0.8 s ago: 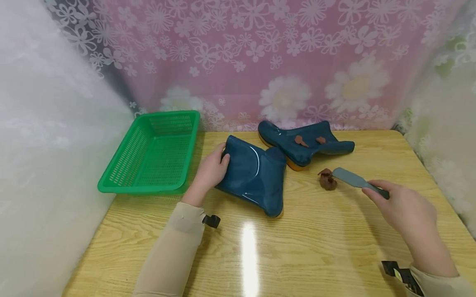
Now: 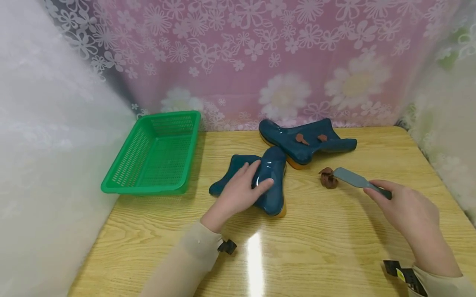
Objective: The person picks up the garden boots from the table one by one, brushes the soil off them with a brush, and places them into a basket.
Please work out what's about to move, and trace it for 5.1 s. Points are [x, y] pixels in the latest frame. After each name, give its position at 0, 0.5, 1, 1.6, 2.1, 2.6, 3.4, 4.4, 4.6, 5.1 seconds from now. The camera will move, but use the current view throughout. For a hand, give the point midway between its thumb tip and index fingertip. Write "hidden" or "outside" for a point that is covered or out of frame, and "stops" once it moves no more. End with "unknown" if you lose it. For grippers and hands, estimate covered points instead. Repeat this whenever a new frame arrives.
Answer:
dark teal rubber boot: [254, 179] [255, 180] [254, 179] [250, 174] [215, 134] [166, 132] [149, 154] [147, 154] [146, 159] [144, 162]
green plastic basket: [155, 153] [155, 153] [155, 153] [155, 153] [155, 153] [155, 153] [148, 156] [146, 157] stops
left hand: [269, 169] [292, 187] [290, 194] [273, 187] [236, 145] [191, 136] [173, 155] [169, 152] [174, 155] [179, 140]

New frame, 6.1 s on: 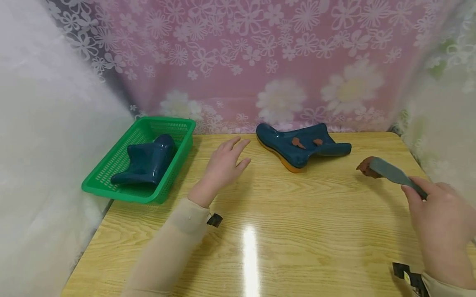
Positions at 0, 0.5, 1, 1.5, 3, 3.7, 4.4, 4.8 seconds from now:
dark teal rubber boot: [300, 145] [300, 145] [301, 144] [301, 143] [283, 157] [274, 164] [271, 160] [269, 142]
gray scrub brush: [399, 177] [386, 174] [390, 175] [390, 174] [389, 180] [389, 179] [386, 182] [382, 181]
brown soil clump: [368, 167] [352, 167] [353, 167] [355, 165] [348, 175] [352, 174] [345, 177] [342, 171]
left hand: [254, 150] [280, 153] [304, 152] [312, 150] [288, 164] [273, 176] [293, 172] [267, 145]
right hand: [415, 184] [401, 179] [402, 179] [407, 179] [399, 184] [400, 184] [396, 185] [392, 185]

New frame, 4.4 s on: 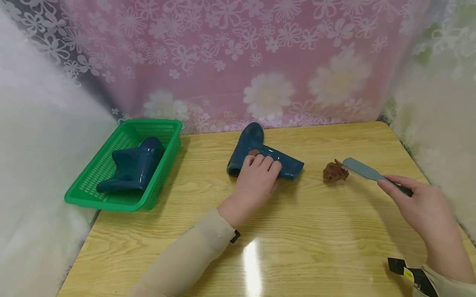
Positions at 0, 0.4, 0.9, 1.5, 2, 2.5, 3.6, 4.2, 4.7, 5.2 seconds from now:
dark teal rubber boot: [260, 158] [257, 140] [230, 137] [219, 141] [217, 143] stops
gray scrub brush: [376, 175] [371, 174] [360, 177] [364, 181] [357, 172] [337, 171] [277, 141] [252, 135] [253, 136] [263, 140]
brown soil clump: [335, 172] [331, 166] [318, 170] [323, 180] [323, 170] [304, 169] [257, 147] [243, 146] [245, 146] [255, 150]
left hand: [282, 170] [254, 145] [211, 126] [191, 129] [193, 135] [193, 135] [193, 139] stops
right hand: [385, 178] [381, 178] [368, 179] [372, 184] [368, 177] [347, 178] [289, 148] [259, 135] [260, 137] [271, 142]

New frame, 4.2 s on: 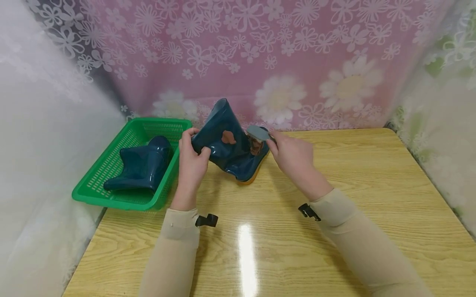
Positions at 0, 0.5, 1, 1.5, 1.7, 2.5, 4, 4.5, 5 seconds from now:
gray scrub brush: [266, 136] [267, 138] [278, 142] [307, 164] [319, 168] [327, 161] [273, 142] [250, 140] [258, 146]
brown soil clump: [256, 147] [259, 147] [269, 151] [283, 170] [289, 167] [299, 167] [252, 148] [239, 151] [246, 159]
left hand: [208, 139] [208, 138] [209, 139] [209, 139] [209, 139] [209, 139] [215, 135] stops
right hand: [272, 137] [273, 138] [286, 144] [311, 165] [325, 170] [333, 162] [281, 144] [258, 143] [265, 148]

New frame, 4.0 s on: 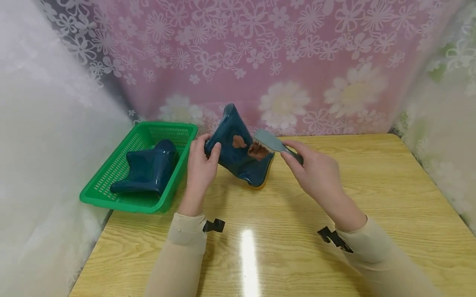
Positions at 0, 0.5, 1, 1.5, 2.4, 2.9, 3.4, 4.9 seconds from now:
gray scrub brush: [279, 146] [256, 144] [264, 150] [276, 151] [259, 146] [271, 151] [294, 163] [300, 174]
brown soil clump: [258, 151] [246, 154] [252, 162] [274, 174] stops
right hand: [286, 148] [264, 147] [271, 152] [283, 152] [267, 148] [278, 153] [300, 165] [307, 175]

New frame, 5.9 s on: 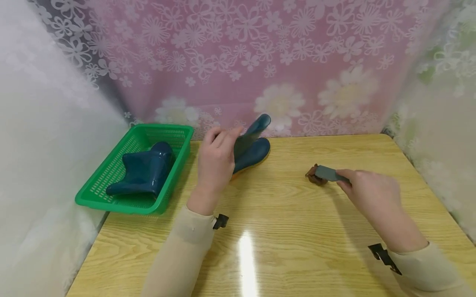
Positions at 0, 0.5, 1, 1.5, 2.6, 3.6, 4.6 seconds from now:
dark teal rubber boot: [244, 148] [250, 164] [249, 170] [251, 178] [260, 169] stops
gray scrub brush: [334, 176] [336, 179] [336, 180] [335, 179] [335, 171] [357, 187] [329, 172]
brown soil clump: [315, 175] [314, 177] [314, 176] [313, 175] [312, 167] [330, 177] [301, 167]
left hand: [241, 133] [268, 178] [275, 197] [243, 186] [257, 178] stops
right hand: [341, 178] [342, 182] [341, 183] [341, 182] [341, 175] [363, 191] [338, 173]

